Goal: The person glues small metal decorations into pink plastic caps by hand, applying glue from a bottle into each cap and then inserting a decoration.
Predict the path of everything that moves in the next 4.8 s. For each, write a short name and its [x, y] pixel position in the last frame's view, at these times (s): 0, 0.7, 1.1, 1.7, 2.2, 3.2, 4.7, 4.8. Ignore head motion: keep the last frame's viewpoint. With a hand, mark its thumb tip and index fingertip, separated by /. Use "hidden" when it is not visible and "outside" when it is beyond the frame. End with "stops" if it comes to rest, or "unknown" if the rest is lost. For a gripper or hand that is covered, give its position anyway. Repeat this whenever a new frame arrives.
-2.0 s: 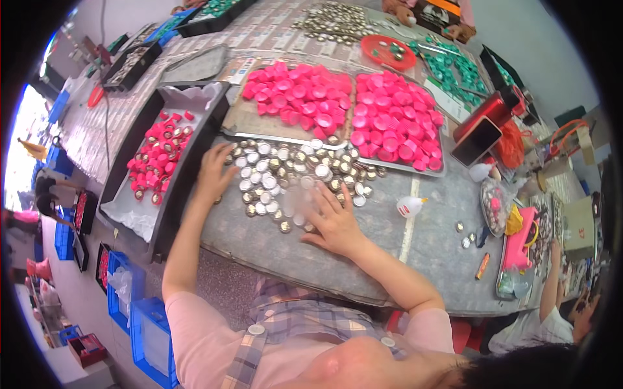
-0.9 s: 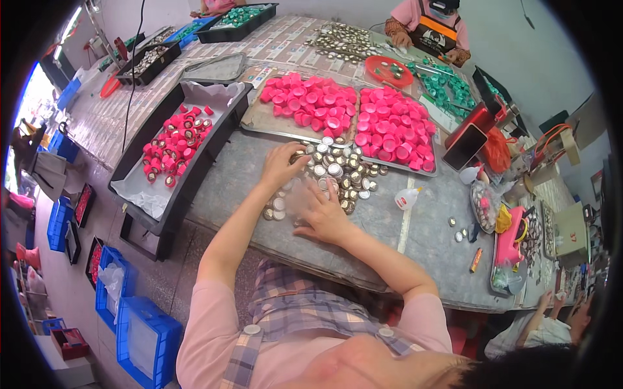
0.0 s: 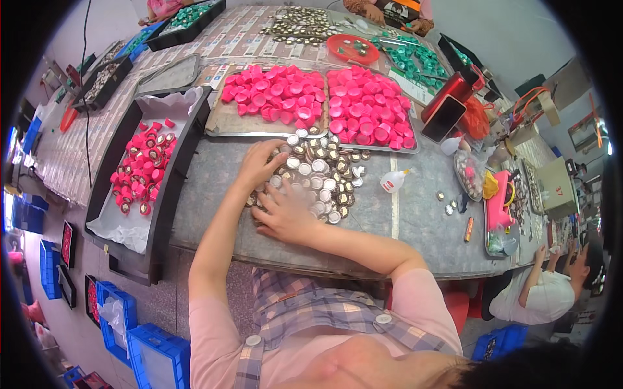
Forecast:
pile of round metal decorations: [313, 176] [316, 178] [311, 174] [306, 189] stops
bunch of pink plastic caps: [266, 93] [266, 93] [266, 93] [266, 93] [266, 93] [250, 109] [240, 145] [239, 159]
left hand: [287, 156]/[284, 144] [248, 142]/[240, 132] [245, 137]/[239, 131] [187, 155]/[196, 150] [237, 127]/[237, 124] [225, 105]/[214, 99] [231, 117]/[235, 113] [238, 132]/[240, 126]
right hand: [261, 232]/[256, 209] [281, 233]/[274, 215] [280, 228]/[272, 212] [281, 227]/[273, 210] [280, 231]/[273, 212] [231, 105]/[236, 96] [239, 128]/[244, 121] [238, 147]/[243, 134]

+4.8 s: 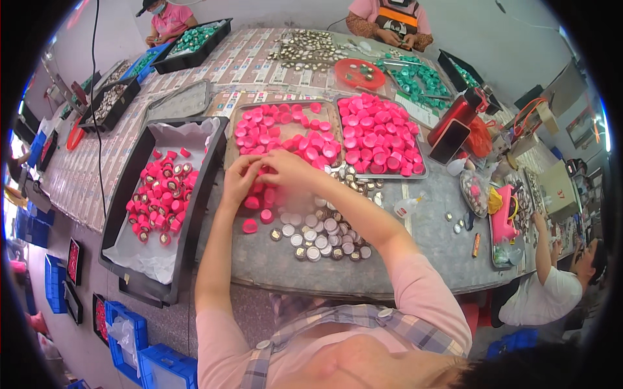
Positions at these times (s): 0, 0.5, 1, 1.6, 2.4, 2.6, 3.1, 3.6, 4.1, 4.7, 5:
white glue bottle with yellow nozzle: [405, 207] [405, 207] [405, 207] [405, 207] [405, 207] [405, 207] [405, 207] [404, 204] [396, 237] [381, 242] [380, 241]
pile of round metal decorations: [323, 229] [323, 229] [323, 229] [323, 229] [332, 203] [335, 203] [337, 210] stops
bunch of pink plastic caps: [261, 191] [268, 196] [272, 203] [267, 196] [285, 208] stops
pink plastic cap: [250, 226] [250, 226] [250, 226] [250, 226] [305, 243] [302, 236] [339, 236] [337, 241] [330, 241] stops
left hand: [258, 164]/[259, 157] [239, 194]/[230, 179] [256, 191]/[242, 177] [308, 186]/[314, 176] [320, 245]/[324, 239] [318, 238]/[322, 234] [338, 234]/[347, 220] [340, 244]/[342, 226] [331, 242]/[330, 227] stops
right hand: [259, 179]/[263, 165] [312, 148]/[317, 135] [289, 193]/[288, 175] [431, 216]/[429, 210] [321, 247]/[310, 228] [322, 246]/[312, 225] [415, 220]/[427, 203] [397, 209]/[402, 196] [390, 245]/[396, 228] [389, 246]/[388, 232] [388, 245]/[385, 232]

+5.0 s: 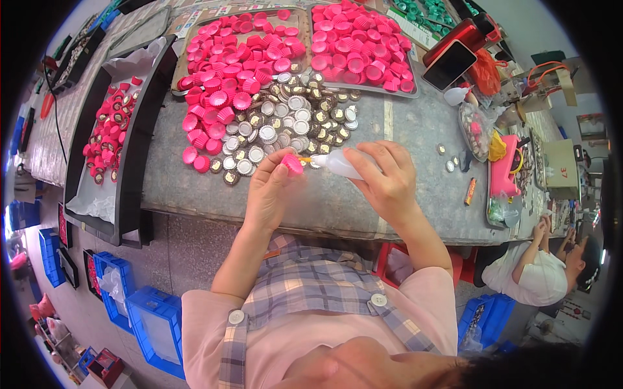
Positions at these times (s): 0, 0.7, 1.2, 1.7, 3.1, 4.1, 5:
white glue bottle with yellow nozzle: [344, 163] [373, 147] [397, 128] stops
pink plastic cap: [292, 164] [277, 159] [247, 140] [272, 161] [311, 170] stops
round metal decoration: [316, 161] [316, 161] [316, 161] [319, 161] [318, 175] [318, 176] [313, 175]
left hand: [278, 162]/[286, 149] [281, 169]/[275, 149] [234, 148]/[244, 125] [256, 162]/[270, 141] [301, 173]/[308, 158] [308, 179]/[315, 160] [309, 178]/[315, 161]
right hand: [357, 169]/[352, 152] [370, 159]/[376, 140] [400, 129]/[417, 120] [326, 167]/[325, 155] [323, 188]/[329, 166] [325, 188]/[329, 167] [313, 182]/[311, 164]

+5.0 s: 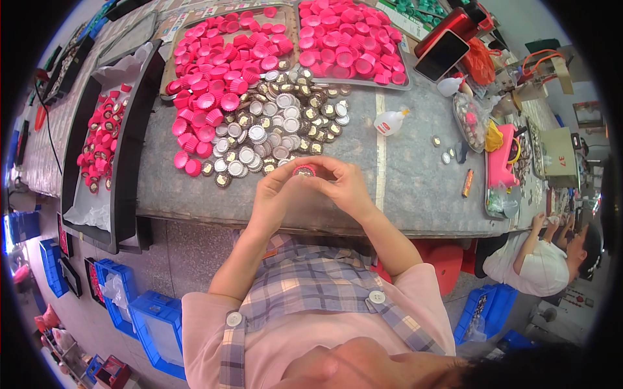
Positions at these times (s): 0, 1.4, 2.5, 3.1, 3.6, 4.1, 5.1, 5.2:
white glue bottle with yellow nozzle: [389, 123] [397, 122] [342, 174] [329, 175] [326, 174] [326, 170] [390, 127] [390, 127]
pink plastic cap: [193, 167] [183, 170] [273, 179] [274, 181] [277, 182] [274, 181] [244, 168] [245, 172]
left hand: [302, 177]/[308, 159] [198, 176]/[192, 159] [255, 165]/[285, 163] [258, 163]/[287, 165] [258, 163]/[289, 172] [256, 162]/[282, 169] [228, 159]/[248, 147] [228, 162]/[248, 154]
right hand: [306, 181]/[304, 163] [388, 126]/[393, 115] [356, 180]/[349, 160] [349, 179]/[334, 162] [345, 177]/[331, 163] [347, 173]/[337, 156] [311, 173]/[311, 162] [294, 175]/[291, 166]

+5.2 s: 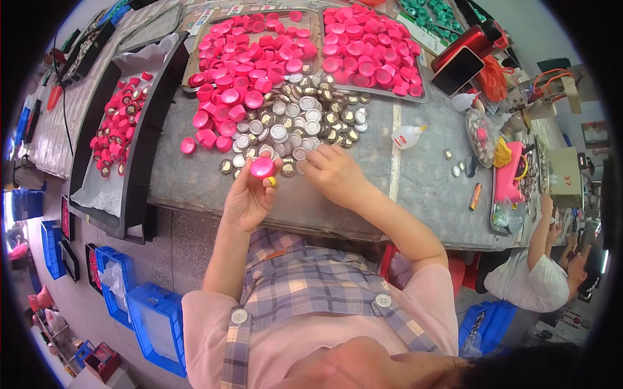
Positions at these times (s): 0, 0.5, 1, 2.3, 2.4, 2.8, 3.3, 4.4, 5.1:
pink plastic cap: [263, 168] [272, 169] [292, 182] [315, 177] [315, 177] [315, 178] [315, 178] [318, 175] hidden
round metal decoration: [302, 167] [338, 176] [344, 177] [319, 181] [318, 181] [319, 181] [319, 182] [317, 180] hidden
left hand: [245, 159]/[266, 152] [258, 169]/[275, 152] [273, 174]/[293, 165] [305, 181]/[312, 164] [304, 181]/[312, 164] [308, 186]/[314, 166] [308, 185]/[314, 165] [315, 180]/[320, 164] [187, 140]/[175, 126]
right hand: [309, 176]/[307, 167] [347, 172]/[348, 167] [348, 188]/[353, 168] [321, 194]/[333, 175] stops

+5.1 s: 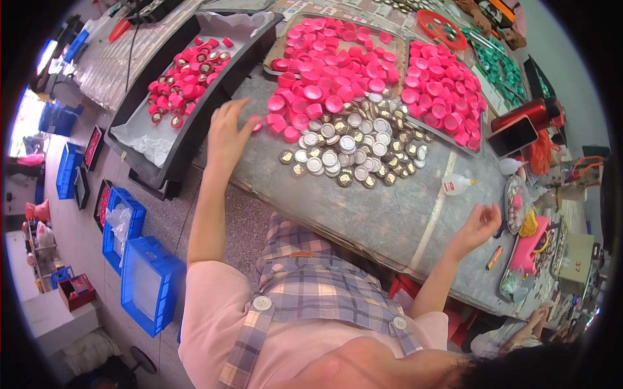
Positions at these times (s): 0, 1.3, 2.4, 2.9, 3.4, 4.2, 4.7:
white glue bottle with yellow nozzle: [456, 184] [420, 198] [403, 207] [417, 209] [454, 189] [453, 183] [453, 183]
pink plastic cap: [256, 126] [368, 197] [354, 185] [349, 177] [349, 172] [333, 171] [342, 176]
left hand: [254, 116]/[247, 99] [364, 192]/[375, 182] [348, 175]/[358, 169] [348, 179]/[354, 164] [344, 180]/[353, 160] [321, 164]/[340, 153] [331, 168]/[345, 161]
right hand: [475, 208]/[488, 202] [408, 207]/[414, 188] [406, 218]/[415, 201] [411, 218]/[424, 203] [454, 194]/[458, 180] [372, 193]/[382, 181] [371, 203]/[378, 194]

